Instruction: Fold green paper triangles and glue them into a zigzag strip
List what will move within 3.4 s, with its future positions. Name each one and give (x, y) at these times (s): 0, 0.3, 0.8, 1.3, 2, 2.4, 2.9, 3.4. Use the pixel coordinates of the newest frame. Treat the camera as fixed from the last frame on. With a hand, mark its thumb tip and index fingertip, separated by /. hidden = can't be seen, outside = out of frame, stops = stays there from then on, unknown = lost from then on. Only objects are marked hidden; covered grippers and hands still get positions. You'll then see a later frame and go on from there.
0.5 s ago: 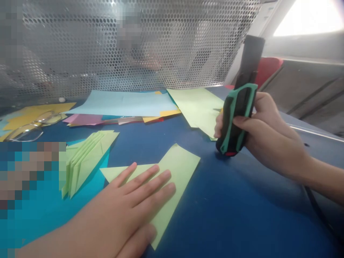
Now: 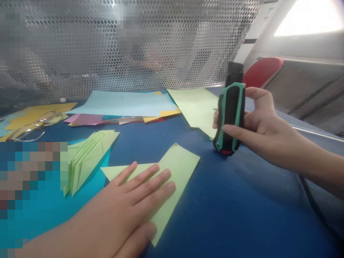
green and black utility knife: (230, 115) (214, 122) (203, 136) (203, 134) (203, 134) (204, 134) (210, 126) (217, 120)
light green paper strip: (176, 176) (176, 176) (183, 182) (183, 181) hidden hidden hidden hidden
left hand: (161, 224)/(179, 186) (160, 223)/(171, 174) (172, 233)/(178, 185) (172, 233)/(179, 189) (166, 239)/(171, 171) (167, 241)/(173, 175) (162, 231)/(173, 174) (165, 233)/(171, 171)
right hand: (216, 128)/(235, 101) (204, 129)/(209, 121) (206, 134)/(200, 127) (194, 158)/(188, 150) (234, 117)/(234, 125) (201, 139)/(202, 133) (202, 134)/(207, 128) (214, 118)/(206, 107)

